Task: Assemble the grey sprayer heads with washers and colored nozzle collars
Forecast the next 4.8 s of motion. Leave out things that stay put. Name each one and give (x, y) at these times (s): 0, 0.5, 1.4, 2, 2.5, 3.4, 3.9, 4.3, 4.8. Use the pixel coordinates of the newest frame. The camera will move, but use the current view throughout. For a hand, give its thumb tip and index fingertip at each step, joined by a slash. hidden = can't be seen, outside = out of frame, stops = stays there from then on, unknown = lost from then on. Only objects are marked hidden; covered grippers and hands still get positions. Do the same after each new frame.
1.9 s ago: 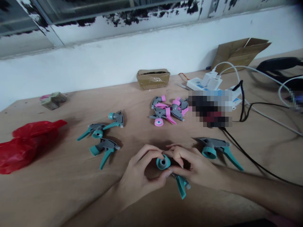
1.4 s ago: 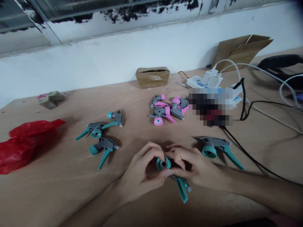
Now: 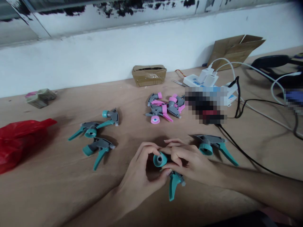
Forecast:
grey sprayer head with teal collar: (171, 170) (173, 171) (178, 159) (171, 166) (172, 165) (174, 169) (173, 165) (166, 160) (128, 131)
small white washer: (160, 160) (157, 157) (152, 153) (160, 155) (161, 155) hidden hidden hidden hidden
left hand: (165, 169)/(161, 159) (160, 163)/(160, 164) (148, 151)/(149, 153) (153, 157)/(160, 155) (156, 158)/(163, 156) (157, 160)/(159, 162) (158, 160)/(158, 164) (152, 159)/(151, 164) (113, 134)/(115, 134)
right hand: (165, 166)/(185, 168) (164, 171)/(184, 171) (170, 159)/(186, 156) (163, 166)/(168, 155) (165, 166)/(171, 157) (167, 171)/(176, 173) (165, 169)/(176, 172) (156, 164)/(166, 167) (120, 133)/(122, 128)

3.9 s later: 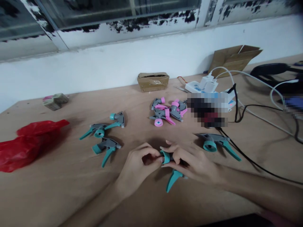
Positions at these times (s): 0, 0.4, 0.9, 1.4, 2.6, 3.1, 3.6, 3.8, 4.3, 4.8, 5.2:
grey sprayer head with teal collar: (176, 165) (169, 160) (134, 131) (126, 136) stops
grey sprayer head with teal collar: (216, 141) (216, 141) (216, 141) (216, 141) (171, 152) stops
small white washer: hidden hidden hidden (209, 160) (161, 160) (161, 153) (159, 153) (160, 150) stops
left hand: (161, 159)/(162, 162) (156, 158)/(155, 163) (123, 132)/(124, 133) (143, 152)/(148, 151) (156, 158)/(162, 154) (156, 157)/(163, 152) (156, 153)/(162, 152) (157, 152)/(164, 150) (156, 152)/(163, 150) (157, 151)/(165, 147) (156, 149)/(163, 151)
right hand: (168, 166)/(178, 169) (160, 162)/(169, 165) (127, 133)/(129, 129) unknown

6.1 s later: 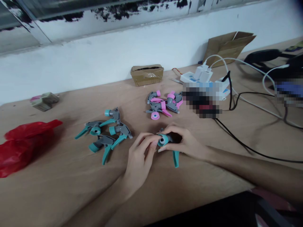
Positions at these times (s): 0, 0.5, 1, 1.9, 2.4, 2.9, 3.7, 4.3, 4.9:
grey sprayer head with teal collar: (170, 142) (169, 144) (169, 145) (171, 140) (172, 140) (171, 145) (171, 150) stops
small white washer: (162, 140) (160, 142) (161, 143) (159, 143) (153, 138) (160, 143) (162, 147) (163, 151) (162, 149)
left hand: (156, 143)/(163, 141) (155, 142)/(159, 142) (157, 142)/(160, 145) (152, 141)/(154, 145) (152, 141)/(151, 136) (154, 147)/(163, 146) (158, 148)/(159, 148) stops
right hand: (162, 151)/(161, 138) (160, 153)/(159, 140) (160, 154)/(159, 141) (163, 147)/(162, 134) (164, 150)/(161, 136) (161, 154)/(158, 141) (162, 160)/(160, 144) (163, 164)/(160, 147) (163, 159)/(158, 143)

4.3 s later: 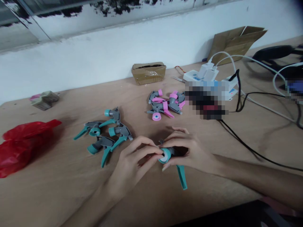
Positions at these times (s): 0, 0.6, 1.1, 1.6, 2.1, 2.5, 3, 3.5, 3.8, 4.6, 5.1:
grey sprayer head with teal collar: (175, 156) (175, 155) (174, 153) (173, 153) (176, 155) (173, 149) (154, 140) (114, 145) (113, 141) hidden hidden
grey sprayer head with teal collar: (104, 144) (104, 144) (104, 144) (104, 144) (104, 144) (104, 144) (104, 144) (105, 151) (106, 146) hidden hidden
grey sprayer head with teal collar: (92, 127) (92, 127) (92, 127) (92, 127) (92, 127) (92, 127) (92, 127) (90, 131) (93, 131) (104, 121) (100, 121)
grey sprayer head with teal collar: (114, 114) (114, 114) (114, 114) (114, 114) (114, 114) (114, 114) (114, 114) (114, 114) (114, 114) (114, 114) (120, 112)
left hand: (158, 156)/(163, 155) (159, 154)/(162, 153) (159, 153)/(162, 152) (159, 152)/(161, 154) (159, 157)/(167, 157) (157, 148)/(158, 150) (141, 141)/(137, 134) (90, 143)/(84, 133) (86, 133)/(84, 126) (96, 118)/(95, 115) (87, 120)/(91, 117)
right hand: (165, 169)/(161, 150) (165, 163)/(160, 146) (163, 160)/(159, 146) (164, 153)/(158, 144) (163, 167)/(162, 150) (161, 157)/(160, 143) (164, 158)/(167, 123) (122, 173)/(120, 130) (116, 169)/(110, 126) (114, 144)/(110, 124) (109, 139)/(112, 110)

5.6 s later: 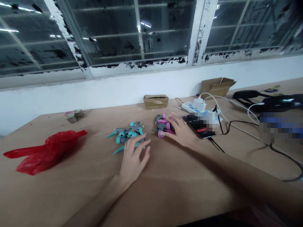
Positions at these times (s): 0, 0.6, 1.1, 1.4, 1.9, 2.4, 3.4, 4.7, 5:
grey sprayer head with pink collar: hidden hidden hidden hidden (179, 125) (168, 140) (162, 151) (164, 150) (165, 153)
grey sprayer head with pink collar: hidden hidden (178, 120) (179, 120) (179, 120) (180, 120) (178, 120) (172, 120) (174, 119)
left hand: (146, 149)/(149, 142) (149, 150)/(153, 144) (154, 149)/(158, 145) (164, 148)/(168, 145) (164, 149)/(168, 146) (163, 147)/(163, 142) (165, 149)/(163, 139) (167, 148)/(164, 145) (168, 150)/(165, 144)
right hand: (163, 135)/(166, 118) (163, 136)/(165, 122) (167, 130)/(165, 122) (168, 129)/(164, 122) (174, 125)/(174, 118) (168, 132)/(166, 128) (164, 139)/(165, 124) (165, 130)/(168, 119) (176, 148)/(176, 143)

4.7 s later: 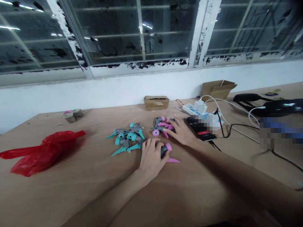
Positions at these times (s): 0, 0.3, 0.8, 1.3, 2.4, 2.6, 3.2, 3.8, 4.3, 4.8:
grey sprayer head with pink collar: (164, 152) (165, 155) (170, 156) (185, 153) (181, 159) (181, 160) (182, 161) (184, 162) (184, 159) (184, 158)
small white washer: hidden hidden hidden (177, 147) (177, 157) (176, 157) (176, 157) (176, 159) (177, 155) (178, 151)
left hand: (167, 151)/(165, 148) (168, 153)/(165, 147) (169, 151)/(167, 154) (171, 157)/(176, 150) (177, 162)/(177, 156) (176, 162)/(179, 157) (177, 162)/(178, 158) (176, 166)/(176, 161) (174, 155)/(173, 158) (172, 152)/(179, 150)
right hand: (166, 132)/(168, 121) (177, 151)/(177, 146) (168, 161)/(167, 142) (179, 154)/(178, 151) (176, 169)/(172, 154) (177, 165)/(171, 153) (177, 166)/(175, 160) (177, 169)/(177, 165) (176, 163)/(174, 154) (175, 160)/(176, 151)

